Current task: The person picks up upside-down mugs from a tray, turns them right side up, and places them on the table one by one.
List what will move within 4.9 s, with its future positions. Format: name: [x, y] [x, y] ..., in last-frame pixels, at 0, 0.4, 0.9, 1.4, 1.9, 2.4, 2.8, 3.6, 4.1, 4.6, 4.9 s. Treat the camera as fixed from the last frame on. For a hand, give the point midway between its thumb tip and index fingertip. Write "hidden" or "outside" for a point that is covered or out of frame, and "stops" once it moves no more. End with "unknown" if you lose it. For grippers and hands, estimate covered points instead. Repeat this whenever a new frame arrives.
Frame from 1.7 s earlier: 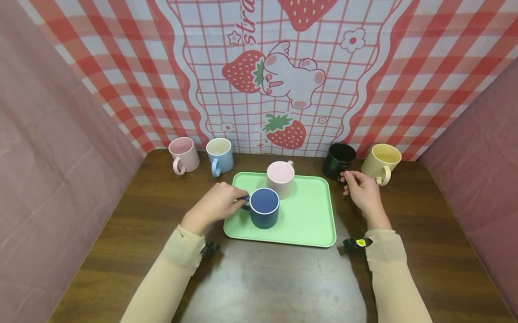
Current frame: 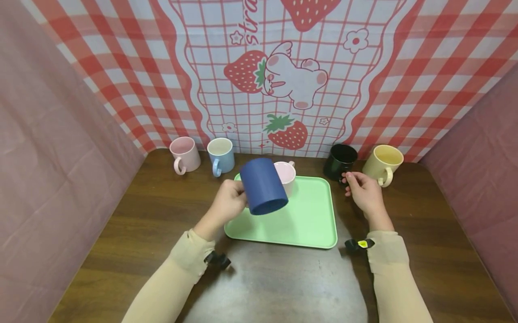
dark blue mug: [263, 186] [259, 176] [259, 174] [264, 174] [266, 173] [268, 174] [269, 174] [283, 168] [318, 151] [314, 151] [311, 154]
left hand: [255, 197] [266, 194] [270, 194] [275, 198] [278, 199] [279, 201] [281, 201] [282, 198] [277, 173] [287, 171] [288, 171]
right hand: [349, 174] [349, 174] [359, 171] [302, 179] [271, 200] [272, 199] [274, 200] [295, 190] [322, 168] [318, 165] [316, 166]

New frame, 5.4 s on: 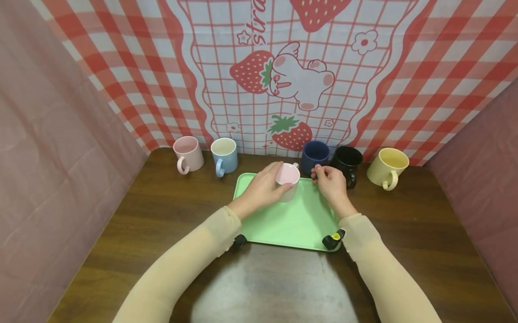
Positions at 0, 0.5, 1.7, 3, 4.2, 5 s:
pale pink mug: [287, 181] [288, 181] [287, 183] [282, 193] stops
left hand: [291, 173] [292, 173] [291, 174] [288, 184] stops
right hand: [319, 168] [318, 167] [317, 169] [300, 181] [301, 180] [304, 182]

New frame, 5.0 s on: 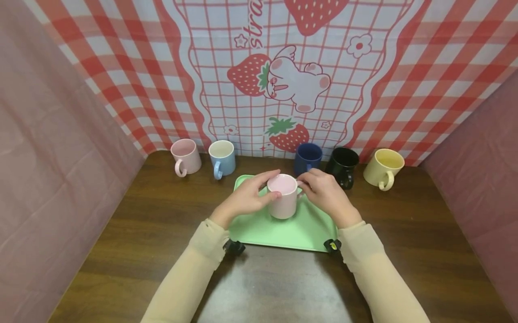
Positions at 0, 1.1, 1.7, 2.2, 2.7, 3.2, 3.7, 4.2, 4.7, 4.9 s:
pale pink mug: [283, 196] [281, 190] [292, 172] [294, 165] stops
left hand: [284, 182] [274, 170] [272, 169] [279, 174] [284, 178] [290, 183] [292, 186] stops
right hand: [302, 183] [306, 181] [299, 185] [294, 184] stops

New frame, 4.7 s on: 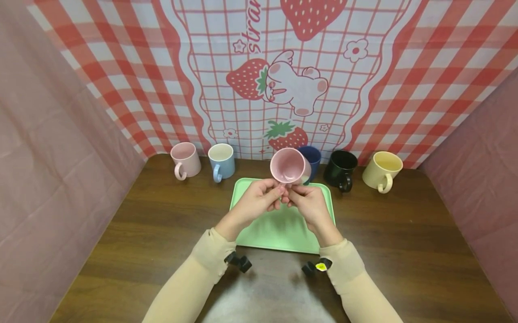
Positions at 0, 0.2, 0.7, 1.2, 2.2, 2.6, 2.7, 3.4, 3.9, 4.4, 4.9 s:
pale pink mug: [290, 167] [290, 166] [294, 165] [295, 165] [269, 155] [263, 157] stops
left hand: [291, 192] [291, 191] [290, 190] [290, 188] [269, 175] [265, 175] [264, 175] [264, 171] [268, 171] [265, 170] [251, 179]
right hand: [289, 189] [290, 188] [292, 188] [292, 190] [312, 195] [324, 198] [325, 200] [330, 204] [330, 204] [331, 206] [341, 204]

